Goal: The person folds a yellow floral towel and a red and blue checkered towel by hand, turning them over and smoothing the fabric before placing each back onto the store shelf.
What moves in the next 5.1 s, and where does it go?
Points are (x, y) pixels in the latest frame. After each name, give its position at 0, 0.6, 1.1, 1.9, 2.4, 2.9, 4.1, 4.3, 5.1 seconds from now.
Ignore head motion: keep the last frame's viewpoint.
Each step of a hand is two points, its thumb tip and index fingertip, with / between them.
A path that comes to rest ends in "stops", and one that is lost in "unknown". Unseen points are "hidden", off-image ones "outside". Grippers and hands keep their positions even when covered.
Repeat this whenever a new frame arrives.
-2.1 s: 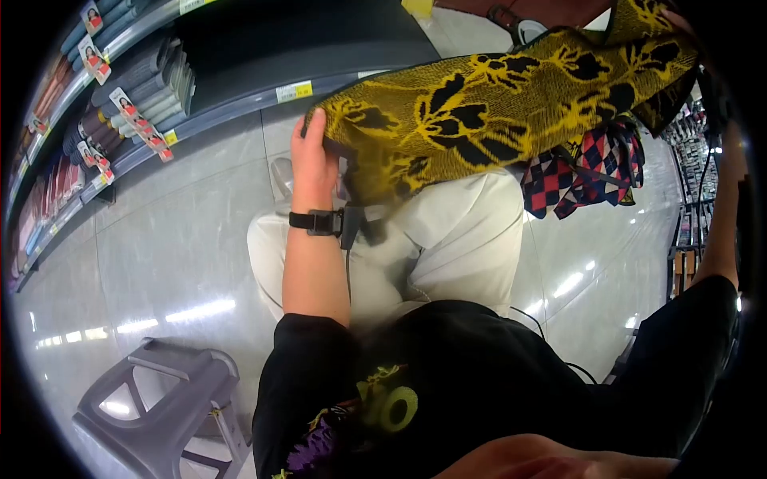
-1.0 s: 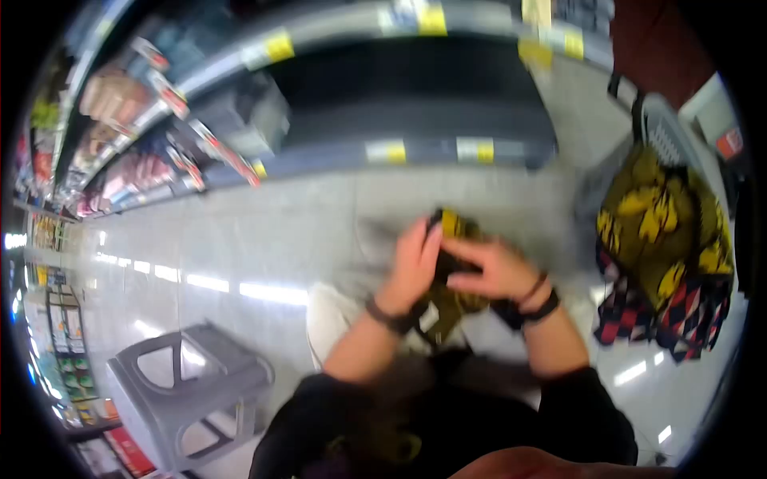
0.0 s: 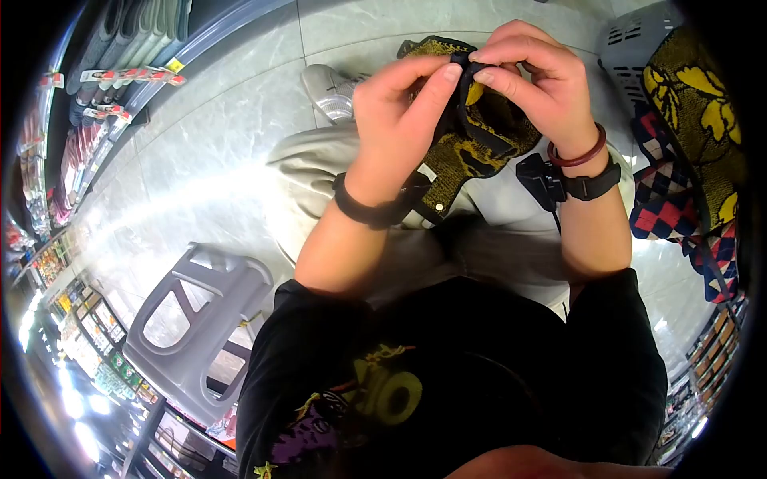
yellow floral towel: (473, 129) (478, 128) (482, 134) (557, 11) (579, 29) (601, 51) (592, 42) (592, 43) (263, 190)
left hand: (453, 73)/(453, 64) (456, 77)/(456, 68) (461, 87)/(454, 58) (539, 80)/(526, 55) (493, 56)/(483, 39) (498, 58)/(499, 39) (484, 54)/(491, 22) (475, 40)/(478, 17) (111, 293)/(83, 272)
right hand: (486, 77)/(480, 59) (484, 82)/(483, 68) (473, 73)/(464, 43) unknown

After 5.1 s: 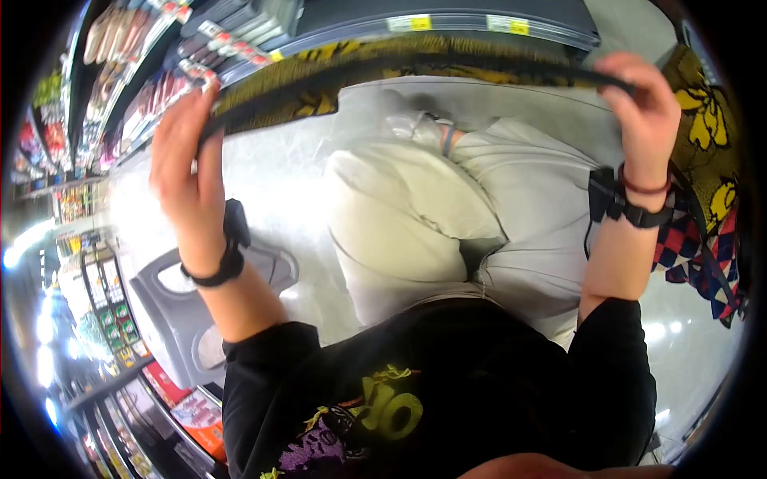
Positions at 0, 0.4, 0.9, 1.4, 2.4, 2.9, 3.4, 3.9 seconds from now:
yellow floral towel: (407, 62) (391, 227) (399, 225) (400, 226) (406, 217) (405, 209) (406, 206) (401, 203)
left hand: (219, 132)/(223, 93) (352, 322)/(356, 304) (316, 158)/(313, 156) (294, 171)/(301, 168) (284, 172)/(304, 170) (283, 171)/(293, 173) (284, 171)/(290, 161) (281, 171)/(280, 153)
right hand: (607, 94)/(614, 72) (520, 280)/(518, 266) (444, 201)/(438, 187) (448, 189)/(445, 184) (429, 132)/(427, 127) (441, 109)/(436, 101) (456, 99)/(451, 85) (459, 94)/(456, 84)

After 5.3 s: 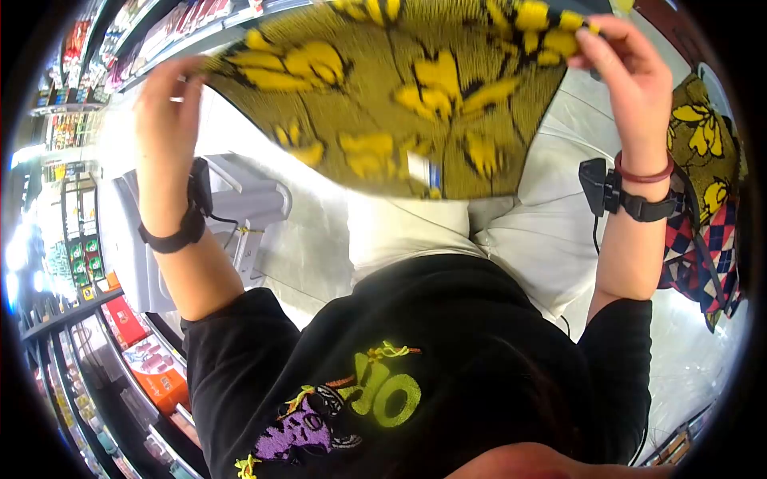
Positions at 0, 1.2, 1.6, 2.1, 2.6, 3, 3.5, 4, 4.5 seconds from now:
yellow floral towel: (401, 102) (386, 150) (392, 142) (400, 132) (413, 145) (412, 148) (412, 147) (424, 146) (467, 123)
left hand: (193, 80)/(201, 63) (278, 158)/(285, 154) (298, 136)/(300, 130) (389, 174)/(377, 132) (343, 162)/(353, 155) (331, 184)/(335, 184) (328, 191)/(339, 185) (317, 180)/(332, 170) (445, 131)/(451, 107)
right hand: (587, 43)/(582, 29) (483, 94)/(482, 87) (472, 81)/(471, 79) (397, 157)/(382, 126) (468, 138)/(480, 118) (477, 140)/(485, 134) (477, 148)/(489, 148) (500, 142)/(486, 118) (499, 142)/(498, 81)

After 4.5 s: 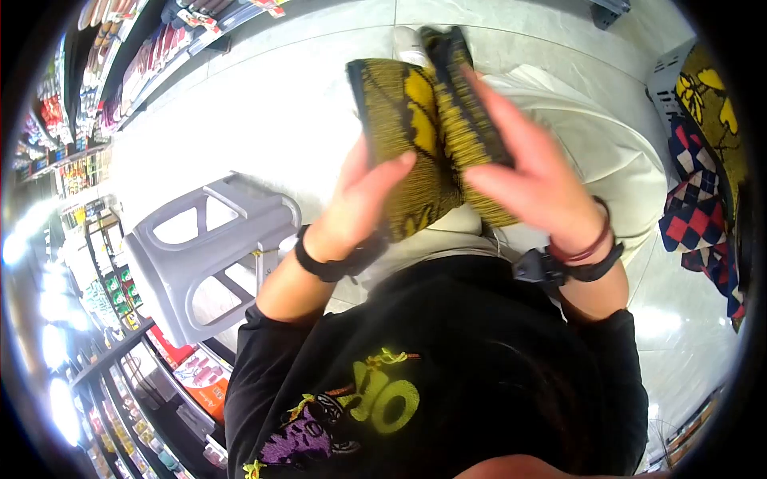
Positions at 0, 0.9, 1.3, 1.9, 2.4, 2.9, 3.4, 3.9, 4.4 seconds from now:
yellow floral towel: (434, 144) (484, 93) (439, 114) (397, 147) (407, 145) (405, 142) (405, 144) (419, 139) (420, 134)
left hand: (407, 160)/(416, 119) (472, 121)/(465, 88) (344, 123)/(364, 110) (301, 175)/(304, 160) (309, 160)/(320, 155) (300, 165)/(313, 153) (296, 165)/(298, 151) (305, 162)/(287, 150) (387, 177)/(364, 138)
right hand: (478, 166)/(467, 75) (481, 174)/(465, 86) (524, 177)/(485, 81) (492, 133)/(494, 110) (466, 117)/(471, 104) (478, 101)/(477, 107) (482, 102)/(494, 117) (487, 98)/(499, 91) (422, 161)/(416, 120)

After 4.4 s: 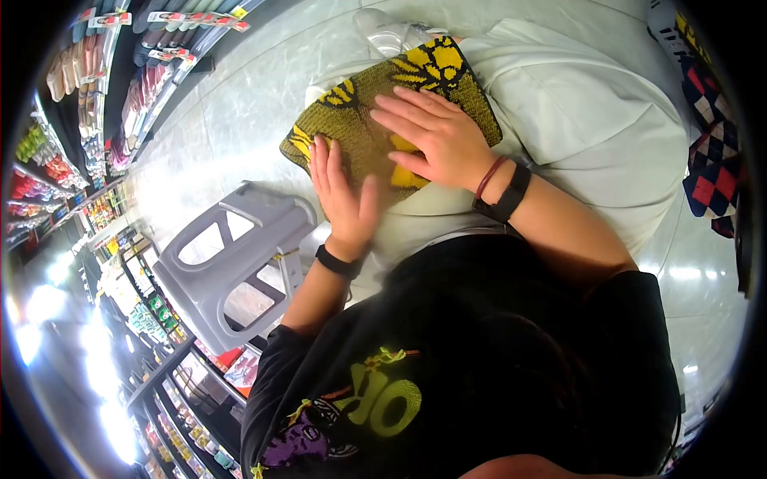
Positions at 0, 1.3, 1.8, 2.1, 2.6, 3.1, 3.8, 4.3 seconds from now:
yellow floral towel: (389, 126) (390, 142) (382, 141) (383, 143) (391, 137) (396, 134) (399, 129) (389, 124)
left hand: (367, 176)/(334, 142) (330, 153)/(305, 121) (312, 146)/(310, 121) (308, 145)/(311, 122) (306, 155)/(311, 131) (314, 178)/(334, 166) (300, 181)/(316, 164) (292, 161)/(296, 136)
right hand: (396, 153)/(378, 113) (360, 115)/(354, 84) (384, 88)/(393, 62) (394, 83)/(407, 61) (443, 78)/(456, 80) (450, 81)/(445, 75) (475, 71)/(445, 54) (489, 87)/(448, 53)

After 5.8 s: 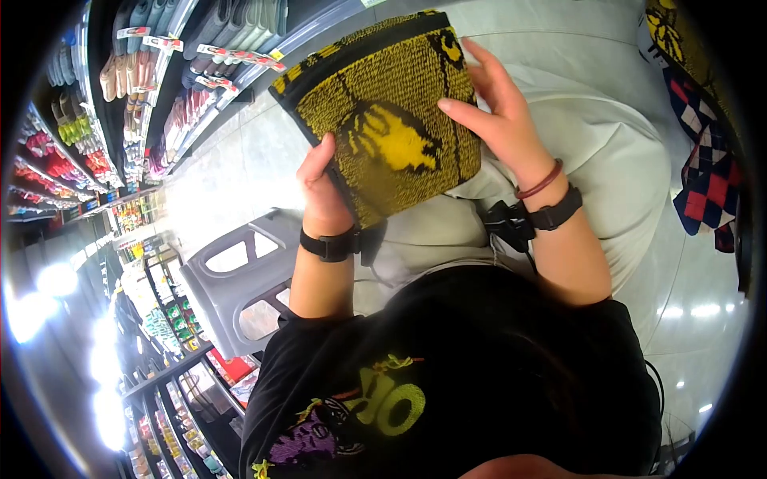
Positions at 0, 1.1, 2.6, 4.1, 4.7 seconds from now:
yellow floral towel: (386, 120) (374, 80) hidden hidden hidden
left hand: (329, 134)/(358, 104) (355, 129)/(408, 99) unknown
right hand: (446, 103)/(455, 56) (379, 187)/(337, 139) unknown

